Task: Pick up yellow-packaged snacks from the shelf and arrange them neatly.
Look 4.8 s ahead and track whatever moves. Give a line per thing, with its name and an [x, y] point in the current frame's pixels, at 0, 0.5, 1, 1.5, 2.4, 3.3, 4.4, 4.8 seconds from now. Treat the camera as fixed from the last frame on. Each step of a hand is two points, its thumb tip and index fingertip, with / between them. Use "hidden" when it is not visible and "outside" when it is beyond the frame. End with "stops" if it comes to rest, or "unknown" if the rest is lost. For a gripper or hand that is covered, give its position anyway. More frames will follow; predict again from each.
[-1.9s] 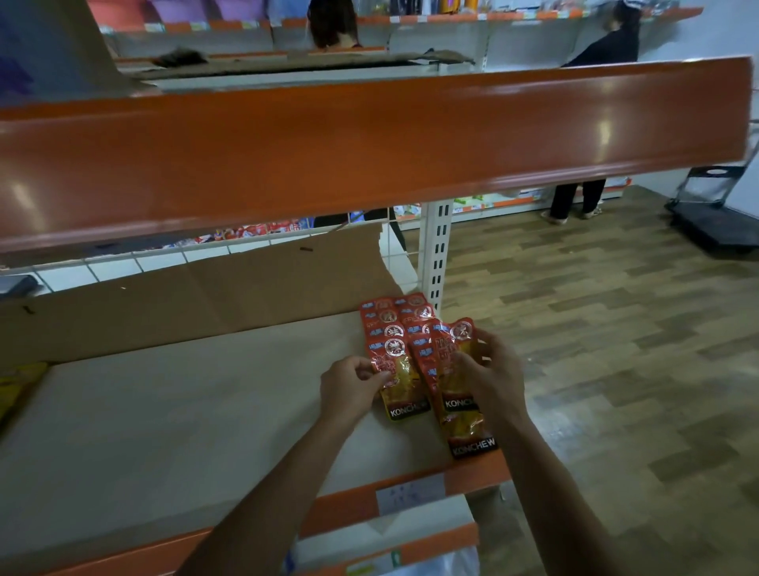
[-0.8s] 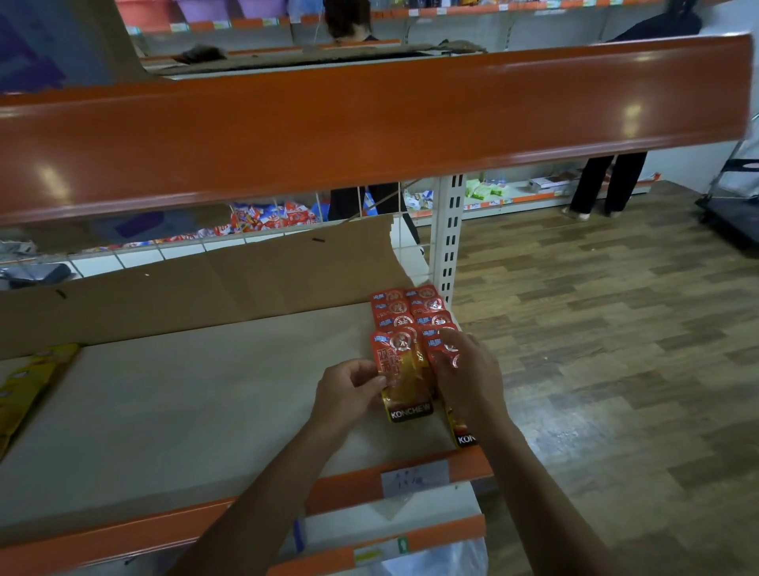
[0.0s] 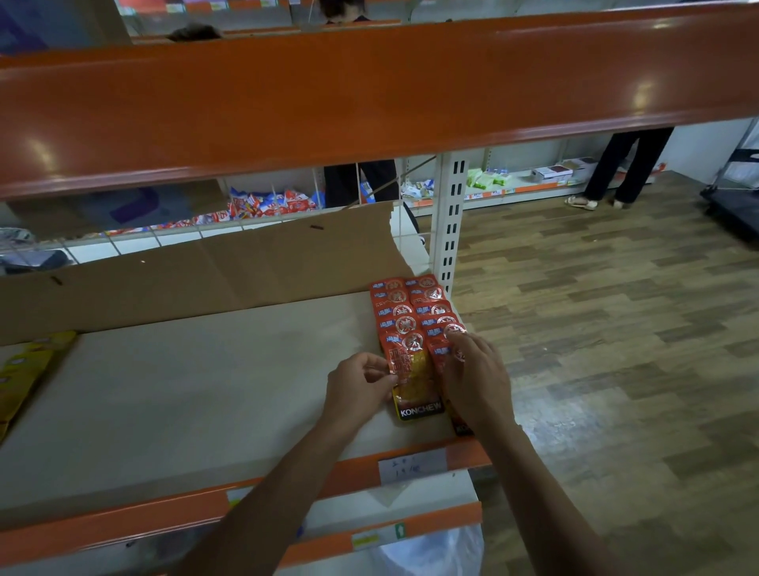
left hand: [395, 375]/[390, 367] [370, 370]/[366, 369] [102, 474]/[104, 449] outside outside outside outside outside
right hand: [447, 352]/[449, 332] [402, 361]/[407, 341] [163, 470]/[151, 433] outside outside outside outside outside

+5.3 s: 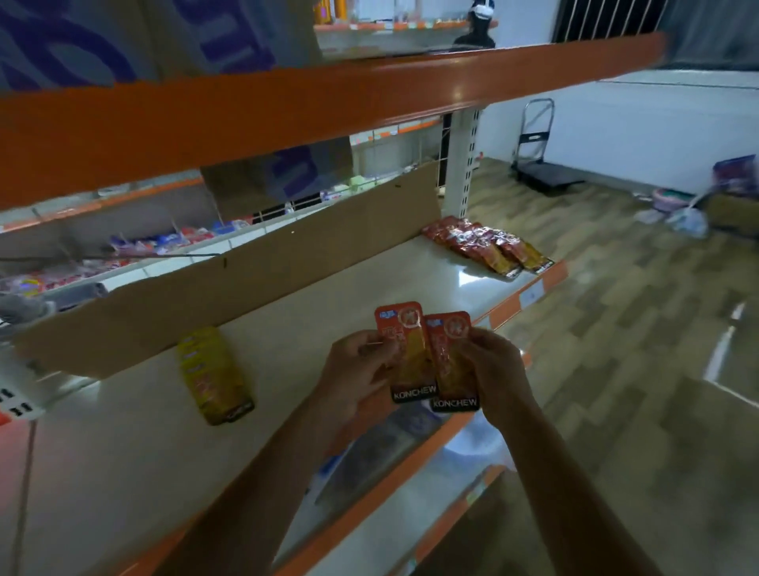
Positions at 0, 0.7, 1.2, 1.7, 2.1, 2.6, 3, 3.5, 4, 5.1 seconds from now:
red KONCHEW snack packet: [406, 352] [480, 272] [504, 268] [508, 267] [510, 271] [508, 276] [508, 276] [508, 276] [508, 276] hidden
red KONCHEW snack packet: [452, 361] [527, 268] [528, 234] [525, 231] [515, 231] [471, 232] [437, 244] [435, 242] [436, 242] hidden
left hand: [397, 345]/[397, 340] [473, 264]/[470, 263] [498, 261]/[492, 259] [502, 259]/[498, 257] [499, 253]/[491, 263] [468, 243]/[467, 241] [433, 245]/[427, 248] [432, 244]/[427, 249] [430, 242]/[426, 250] [162, 554]/[122, 552]
right hand: [456, 350]/[447, 337] [528, 249]/[526, 246] [524, 218]/[521, 217] [521, 218]/[521, 213] [513, 218]/[506, 217] [476, 221]/[467, 218] [476, 223]/[468, 216] [475, 228]/[465, 221] [473, 231]/[464, 224] [200, 524]/[171, 508]

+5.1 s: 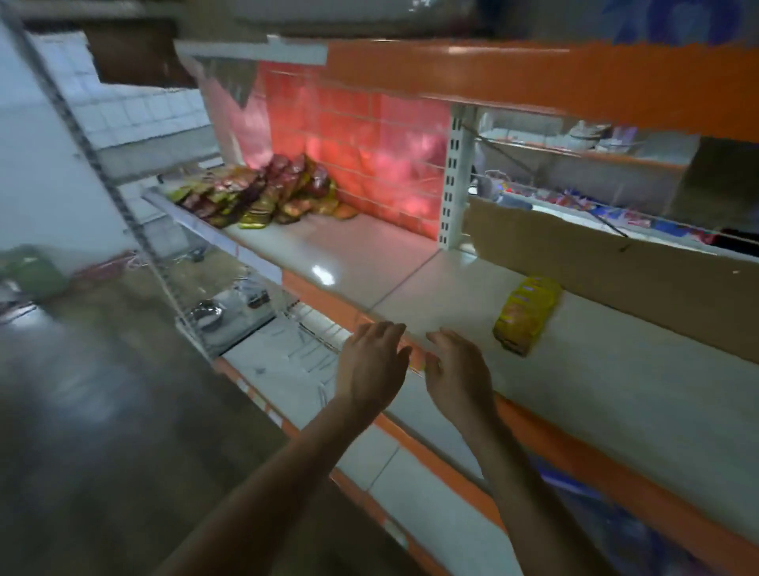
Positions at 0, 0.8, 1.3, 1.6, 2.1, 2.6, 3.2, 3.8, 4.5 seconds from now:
yellow KONCHEW snack packet: hidden hidden hidden hidden hidden [315, 203] [365, 216] [452, 265] [483, 284]
yellow KONCHEW snack packet: hidden hidden hidden hidden [312, 199] [338, 210] [376, 219] [466, 256] [472, 257]
left hand: [408, 346]/[402, 326] [269, 240]/[258, 227] [293, 206]/[291, 202] [300, 209]/[303, 198] [298, 214]/[304, 219] [305, 205]/[320, 210] [358, 223]/[361, 209] [434, 271]/[428, 247] [476, 301]/[487, 290]
right hand: [428, 359]/[429, 337] [289, 248]/[292, 235] [315, 209]/[323, 208] [312, 210]/[323, 207] [314, 214]/[331, 208] [333, 215]/[344, 222] [369, 244]/[377, 225] [443, 281]/[465, 264] [497, 283]/[520, 280]

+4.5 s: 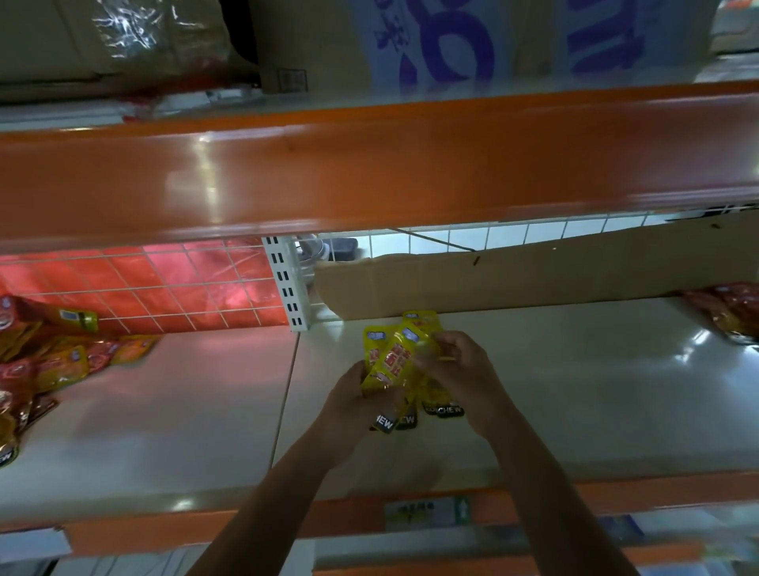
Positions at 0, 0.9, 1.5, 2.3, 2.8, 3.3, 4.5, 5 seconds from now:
yellow KONCHEW snack packet: [395, 366] [441, 402] [453, 392] [431, 364] [431, 364] hidden hidden hidden
yellow KONCHEW snack packet: [377, 349] [385, 380] [428, 418] [447, 425] [449, 425] [456, 435] stops
yellow KONCHEW snack packet: hidden hidden hidden hidden hidden [52, 365] [1, 345] [52, 342]
yellow KONCHEW snack packet: hidden hidden hidden hidden hidden [124, 349] [86, 351] [79, 358]
left hand: [408, 397]/[403, 370] [378, 375]/[384, 378] [411, 409]/[415, 409] [431, 413]/[422, 403] [430, 406]/[415, 401] [352, 392]/[347, 390] [57, 388]/[62, 361] [90, 364]/[111, 352]
right hand: [410, 359]/[425, 340] [448, 384]/[456, 366] [450, 374]/[456, 362] [461, 381]/[452, 372] [459, 379]/[456, 370] [372, 379]/[369, 371] [112, 364]/[126, 332] [127, 350]/[143, 357]

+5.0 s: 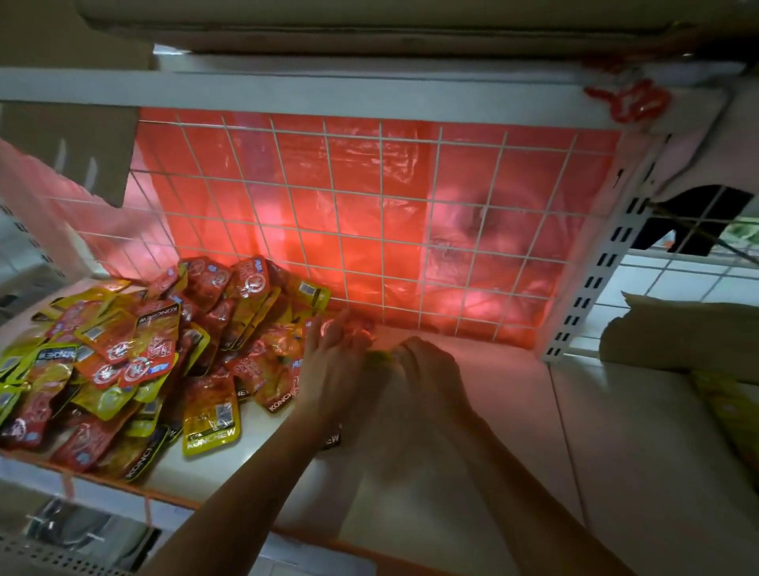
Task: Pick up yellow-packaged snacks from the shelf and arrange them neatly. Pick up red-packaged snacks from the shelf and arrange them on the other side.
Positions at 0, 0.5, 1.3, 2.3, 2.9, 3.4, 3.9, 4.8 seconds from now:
yellow KONCHEW snack packet: [377, 343] [495, 371] outside outside outside outside outside outside
yellow KONCHEW snack packet: [382, 360] [533, 374] outside outside outside outside outside outside
left hand: [354, 355]/[363, 343] [455, 338]/[466, 353] outside [740, 501]/outside [710, 413]/[705, 403] [728, 395]/[717, 407] [693, 396]/[689, 398] [745, 394]/[731, 409]
right hand: [396, 351]/[395, 356] [573, 376]/[569, 368] outside outside outside outside outside outside

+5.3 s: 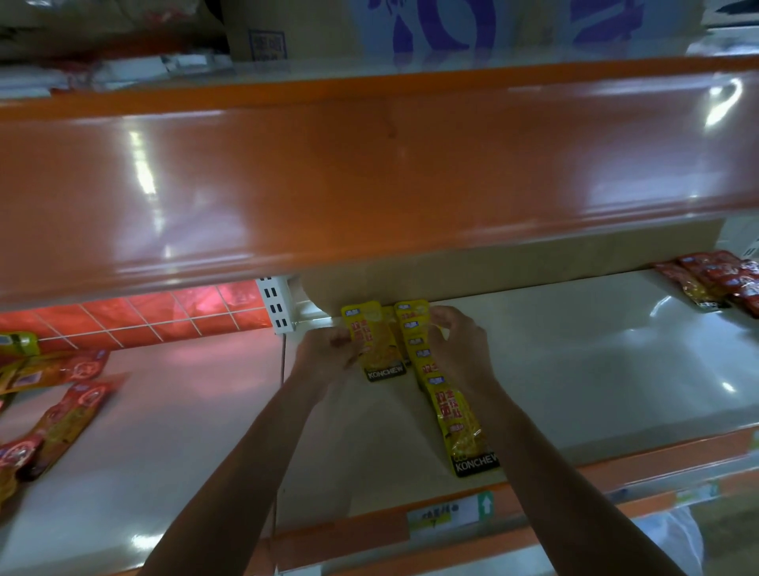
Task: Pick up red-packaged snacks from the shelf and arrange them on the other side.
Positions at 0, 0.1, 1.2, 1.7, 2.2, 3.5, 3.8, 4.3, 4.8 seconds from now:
red KONCHEW snack packet: outside outside outside outside outside [70, 444] [195, 401] [533, 402] [683, 337]
red KONCHEW snack packet: [65, 424] [65, 424] [65, 424] [65, 424] [60, 423] [127, 409] [259, 378] [590, 398] [734, 355]
left hand: [365, 348]/[366, 347] [369, 351]/[370, 348] [356, 363]/[348, 354] [212, 429]/[185, 396] [7, 480]/outside [73, 446]/[71, 428] [189, 407]/[188, 396] [527, 407]/[519, 393] [682, 337]/[664, 323]
right hand: [432, 324]/[430, 309] [433, 331]/[433, 312] [411, 363]/[406, 347] [247, 434]/[242, 400] [60, 431]/[83, 405] [105, 384]/[101, 400] [268, 355]/[253, 361] [596, 387]/[594, 395] [748, 346]/[739, 337]

